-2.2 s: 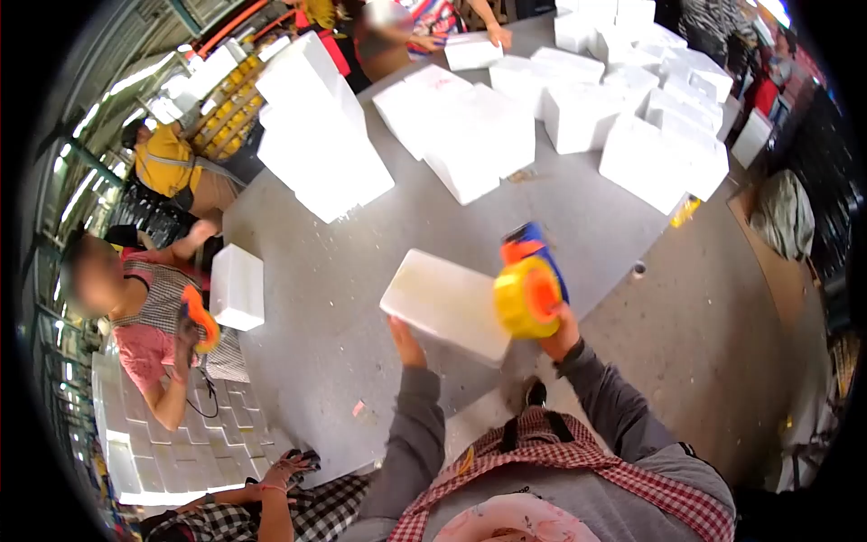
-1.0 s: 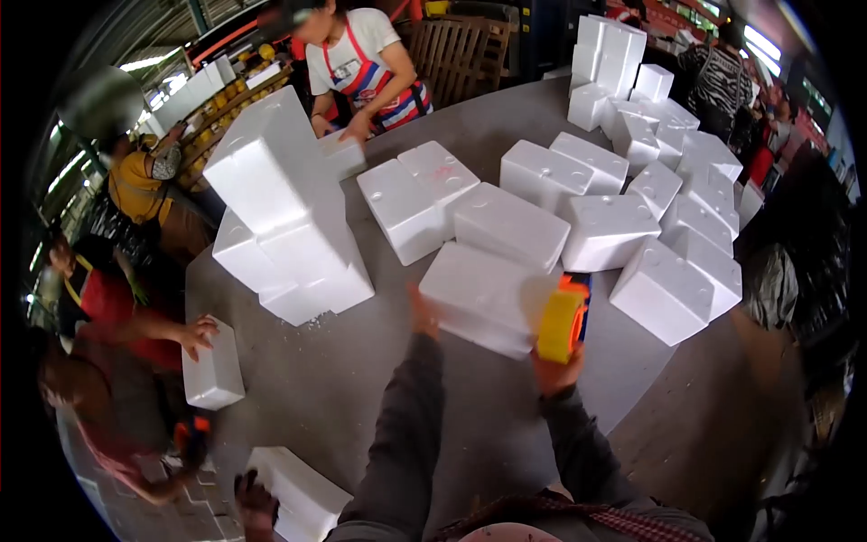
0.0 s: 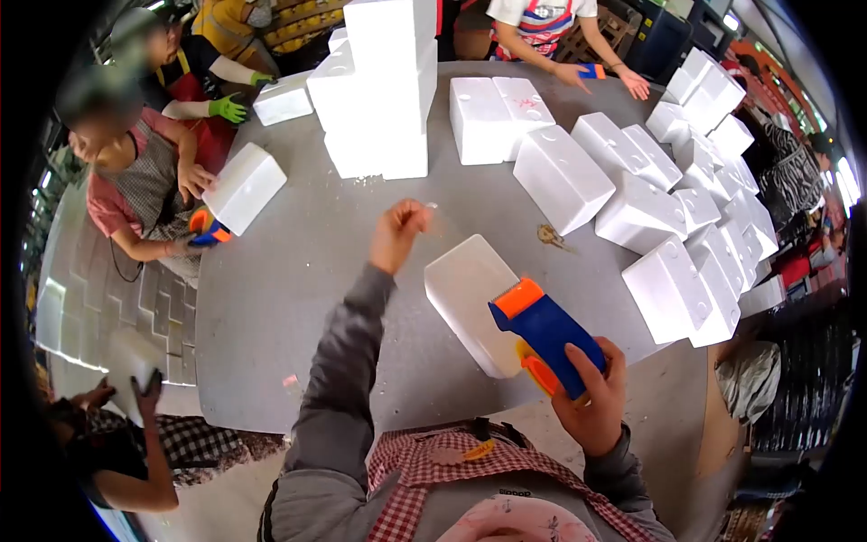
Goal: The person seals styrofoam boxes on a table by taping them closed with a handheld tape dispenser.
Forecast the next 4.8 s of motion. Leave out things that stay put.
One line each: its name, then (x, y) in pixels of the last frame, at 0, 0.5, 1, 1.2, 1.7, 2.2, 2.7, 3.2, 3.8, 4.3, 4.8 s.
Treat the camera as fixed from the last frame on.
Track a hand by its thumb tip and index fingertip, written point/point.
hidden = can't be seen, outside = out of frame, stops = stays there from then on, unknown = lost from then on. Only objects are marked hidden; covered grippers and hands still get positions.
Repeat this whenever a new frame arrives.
blue and orange tape dispenser: (545, 339) (554, 360) (586, 339) (510, 374) (474, 406) (384, 417) (462, 366) (465, 315) (555, 368) (488, 406) (396, 459)
white styrofoam box: (478, 304) (494, 305) (544, 272) (522, 288) (464, 321) (457, 325) (446, 297) (446, 297) (532, 304) (501, 342) (431, 352)
left hand: (432, 228)/(434, 229) (478, 329)/(495, 291) (547, 248)/(565, 234) (518, 258)/(521, 233) (469, 342)/(465, 308) (459, 324)/(467, 296) (443, 306)/(446, 320) (424, 240)/(430, 230) (490, 279)/(499, 248) (467, 334)/(477, 302) (461, 340)/(466, 307)
right hand: (559, 388)/(565, 347) (573, 405)/(572, 365) (577, 366)/(596, 350) (515, 383)/(541, 374) (467, 425)/(498, 411) (393, 429)/(404, 397) (457, 416)/(470, 385) (470, 373)/(472, 324) (544, 396)/(566, 380) (477, 425)/(508, 407) (399, 467)/(425, 438)

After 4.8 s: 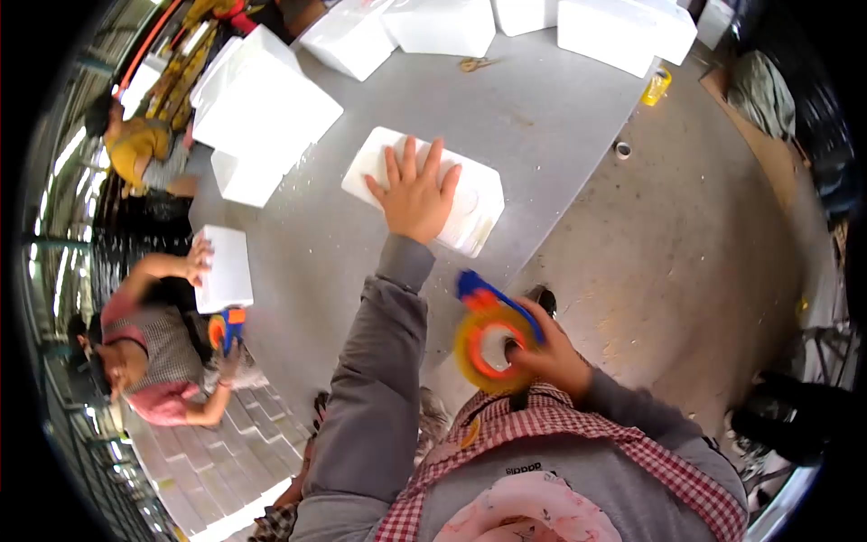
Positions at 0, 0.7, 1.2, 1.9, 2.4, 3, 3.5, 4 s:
blue and orange tape dispenser: (496, 336) (391, 235) (505, 20) (592, 152) (492, 129) (562, 124) (572, 191) (524, 297)
white styrofoam box: (425, 191) (324, 260) (310, 311) (296, 382) (296, 382) (296, 382) hidden hidden
white styrofoam box: (440, 24) (440, 24) (440, 19) (467, 173) (431, 165) (471, 161) (477, 127) (468, 169)
left hand: (454, 172)/(434, 145) (360, 260)/(338, 243) (387, 17)/(384, 29) (411, 189)/(399, 196) (387, 170)/(396, 165) (485, 210)/(441, 165) (445, 90)/(426, 100) (469, 193)/(446, 167)
right hand: (504, 341)/(506, 292) (441, 222)/(409, 235) (524, 31)/(511, 28) (615, 161)/(593, 141) (566, 139)/(522, 93) (624, 146)/(582, 110) (575, 198)/(587, 166) (539, 293)/(558, 257)

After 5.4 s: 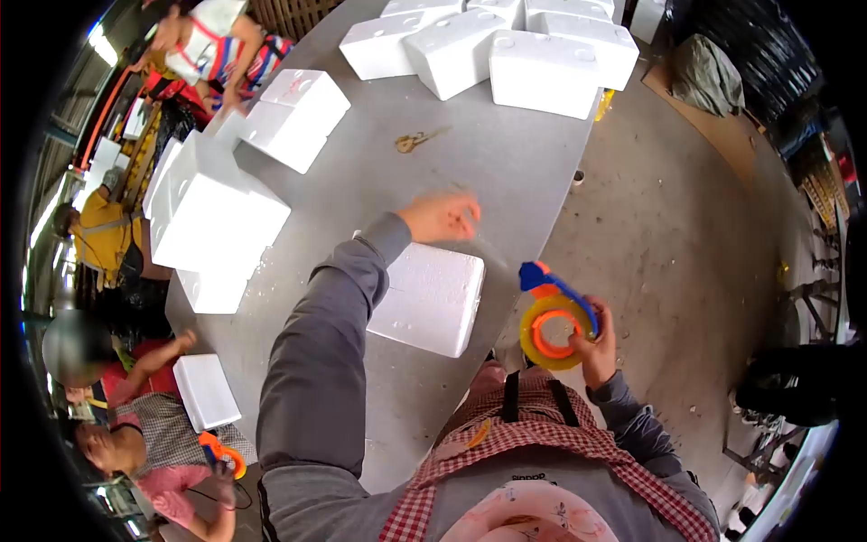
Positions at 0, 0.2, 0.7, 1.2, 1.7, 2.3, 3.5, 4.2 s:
blue and orange tape dispenser: (557, 320) (524, 346) (448, 413) (492, 370) (395, 306) (521, 293) (532, 425) (537, 212)
white styrofoam box: (423, 297) (423, 300) (411, 299) (402, 288) (402, 288) (405, 263) (429, 311) (419, 302)
left hand: (465, 239)/(468, 242) (458, 245)/(443, 239) (472, 265)/(453, 246) (419, 362)/(439, 361) (343, 269)/(340, 263) (324, 263)/(315, 246) (455, 292)/(429, 262) (436, 367)/(400, 352)
right hand: (571, 343)/(584, 303) (539, 364)/(550, 328) (461, 417)/(444, 381) (523, 397)/(508, 377) (443, 331)/(392, 297) (543, 311)/(546, 269) (541, 431)/(545, 389) (564, 230)/(517, 221)

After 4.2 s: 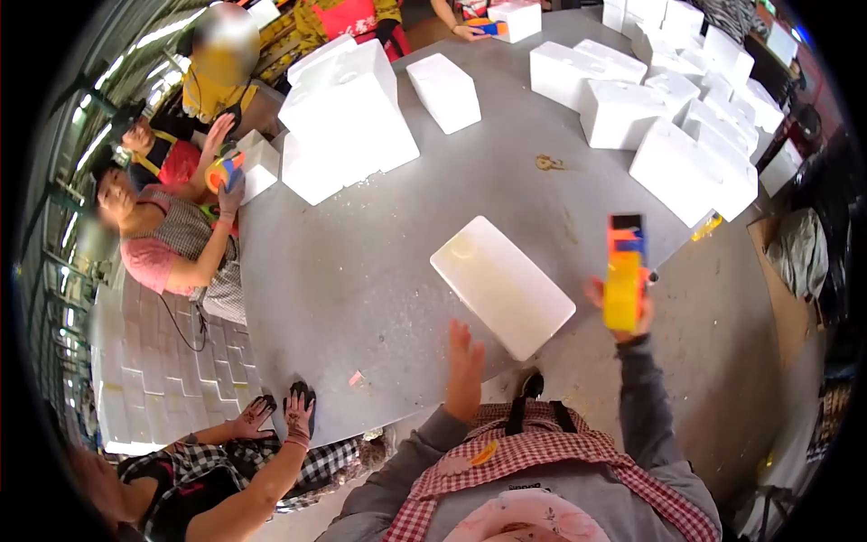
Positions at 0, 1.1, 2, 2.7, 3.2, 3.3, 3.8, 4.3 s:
blue and orange tape dispenser: (625, 275) (740, 218) (604, 215) (542, 228) (603, 225) (602, 212) (571, 269) (553, 380)
white styrofoam box: (676, 172) (676, 172) (676, 172) (676, 172) (506, 225) (508, 210) (488, 224) (477, 263)
left hand: (484, 345)/(456, 319) (630, 141)/(610, 132) (510, 214)/(518, 215) (436, 270)/(412, 251) (526, 187)/(512, 158) (521, 170)/(510, 155) (495, 249)/(489, 225) (518, 262)/(516, 233)
right hand: (637, 300)/(605, 273) (740, 237)/(734, 220) (633, 236)/(632, 188) (596, 245)/(559, 216) (618, 244)/(621, 213) (613, 242)/(617, 219) (573, 288)/(589, 268) (557, 390)/(575, 352)

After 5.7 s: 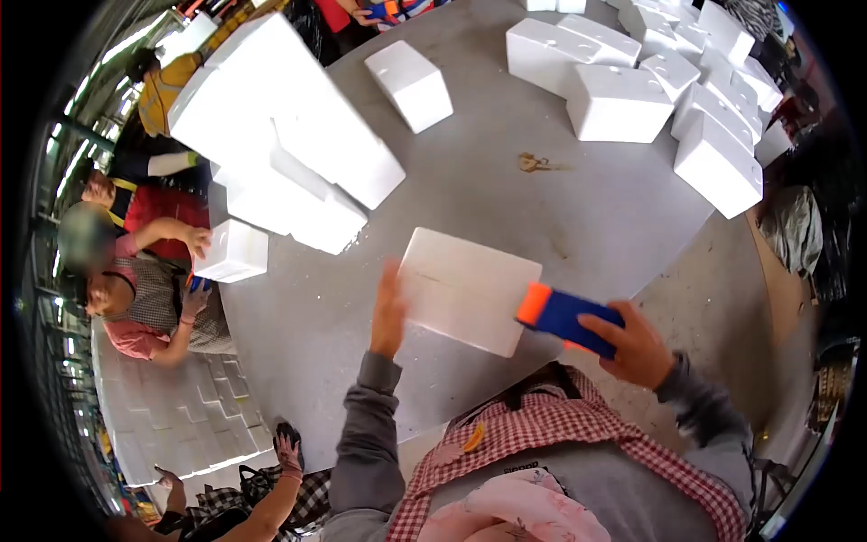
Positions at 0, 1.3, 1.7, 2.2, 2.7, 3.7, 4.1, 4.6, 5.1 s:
blue and orange tape dispenser: (569, 320) (542, 441) (573, 417) (432, 322) (679, 101) (590, 290) (545, 275) (615, 288) (606, 306)
white styrofoam box: (467, 290) (490, 317) (485, 308) (350, 346) (291, 463) stops
white styrofoam box: (619, 103) (619, 103) (619, 103) (619, 103) (617, 106) (487, 288) (487, 288) (528, 276) (541, 218)
left hand: (424, 302)/(412, 272) (515, 312)/(510, 278) (454, 351)/(423, 326) (381, 359)/(333, 341) (597, 95)/(571, 90) (492, 265)/(534, 270) (447, 254)/(456, 252) (521, 323)/(499, 264) (515, 184)/(501, 179)
right hand: (592, 351)/(574, 319) (544, 453)/(569, 414) (591, 425)/(572, 395) (472, 318)/(452, 316) (691, 114)/(679, 102) (626, 324)/(619, 284) (594, 306)/(566, 269) (655, 318)/(632, 282) (614, 313)/(629, 285)

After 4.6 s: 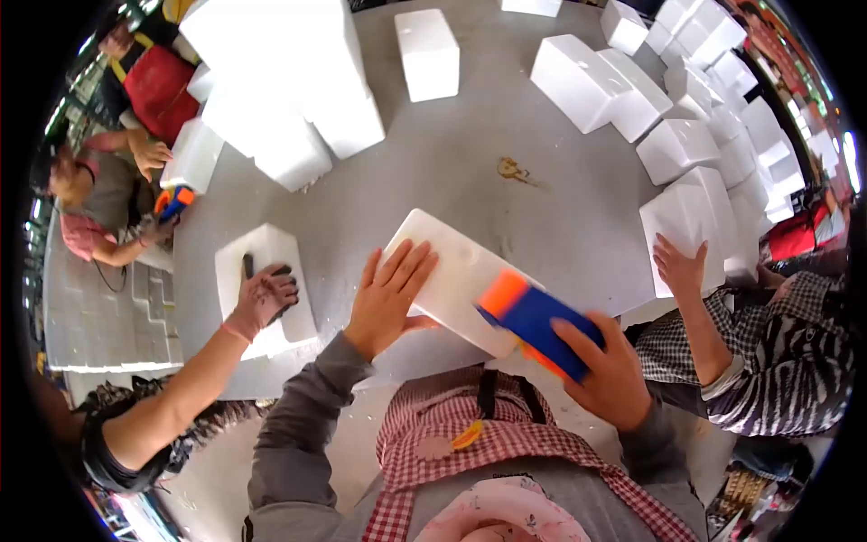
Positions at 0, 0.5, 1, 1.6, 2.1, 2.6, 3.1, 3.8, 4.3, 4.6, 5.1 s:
blue and orange tape dispenser: (539, 327) (530, 337) (468, 385) (408, 425) (410, 350) (414, 343) (544, 345) (436, 404) (423, 450) (397, 316) (510, 183)
white styrofoam box: (454, 280) (497, 228) (452, 270) (424, 313) (382, 279) (422, 305) (465, 284) (390, 324) (370, 328) (305, 310) (211, 313)
white styrofoam box: (680, 240) (680, 240) (680, 240) (680, 240) (680, 240) (680, 240) (680, 240) (680, 240) (680, 240) (680, 240) (462, 133)
left hand: (434, 323)/(432, 258) (484, 184)/(474, 174) (448, 290)/(435, 249) (457, 304)/(462, 274) (366, 277)/(380, 285) (379, 296)/(393, 259) (437, 265)/(433, 220) (419, 355)/(407, 314) (311, 316)/(295, 277) (264, 282)/(258, 278) (417, 157)/(429, 136)
right hand: (570, 372)/(558, 328) (536, 347)/(562, 326) (486, 388)/(514, 370) (424, 443)/(436, 398) (445, 411)/(431, 372) (456, 403)/(428, 353) (539, 378)/(565, 347) (434, 427)/(463, 407) (440, 453)/(435, 414) (400, 350)/(387, 327) (515, 209)/(505, 188)

